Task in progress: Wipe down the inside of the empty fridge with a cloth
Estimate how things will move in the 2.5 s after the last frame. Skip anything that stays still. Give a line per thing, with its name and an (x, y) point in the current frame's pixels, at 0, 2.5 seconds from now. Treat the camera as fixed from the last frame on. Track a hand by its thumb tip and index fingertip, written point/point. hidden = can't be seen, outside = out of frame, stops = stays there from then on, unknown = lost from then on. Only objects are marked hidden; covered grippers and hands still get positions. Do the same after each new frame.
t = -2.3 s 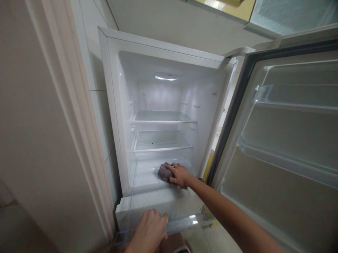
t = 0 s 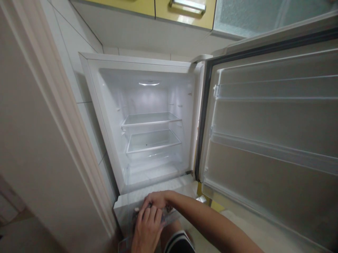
gray patterned cloth: (144, 213) (165, 200)
clear plastic fridge drawer: (153, 204) (152, 197)
left hand: (160, 220)/(160, 209) (150, 222)/(149, 218)
right hand: (152, 213)/(145, 217) (148, 225)/(146, 209)

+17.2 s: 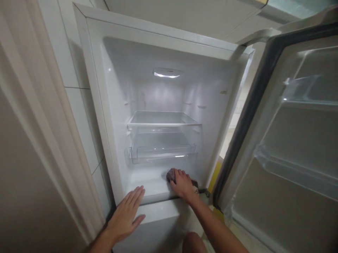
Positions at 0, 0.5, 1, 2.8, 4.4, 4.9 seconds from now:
gray patterned cloth: (175, 178) (157, 173) (141, 169) (142, 171) (140, 169) (178, 166)
left hand: (142, 211)/(145, 190) (143, 230)/(146, 191) (145, 225)/(146, 190) stops

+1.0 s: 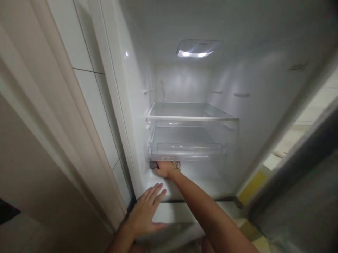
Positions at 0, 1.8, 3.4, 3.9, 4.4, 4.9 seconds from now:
gray patterned cloth: (160, 166) (161, 169) (159, 166) (201, 167) (180, 167) (159, 166)
left hand: (166, 228)/(166, 191) (166, 229)/(166, 191) (165, 230)/(168, 195) (165, 227)/(169, 197) (163, 228)/(170, 201) (164, 229)/(172, 207)
right hand: (155, 169)/(154, 162) (158, 172)/(160, 165) (153, 167)/(156, 163) (193, 163)/(197, 163) unknown

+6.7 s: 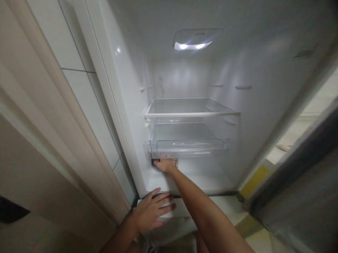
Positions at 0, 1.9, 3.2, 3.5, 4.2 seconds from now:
gray patterned cloth: (161, 163) (162, 163) (172, 162) (158, 187) (114, 139)
right hand: (153, 163)/(156, 159) (153, 164)/(155, 159) (160, 164)/(163, 160) (151, 193)/(152, 183) (108, 148)/(113, 126)

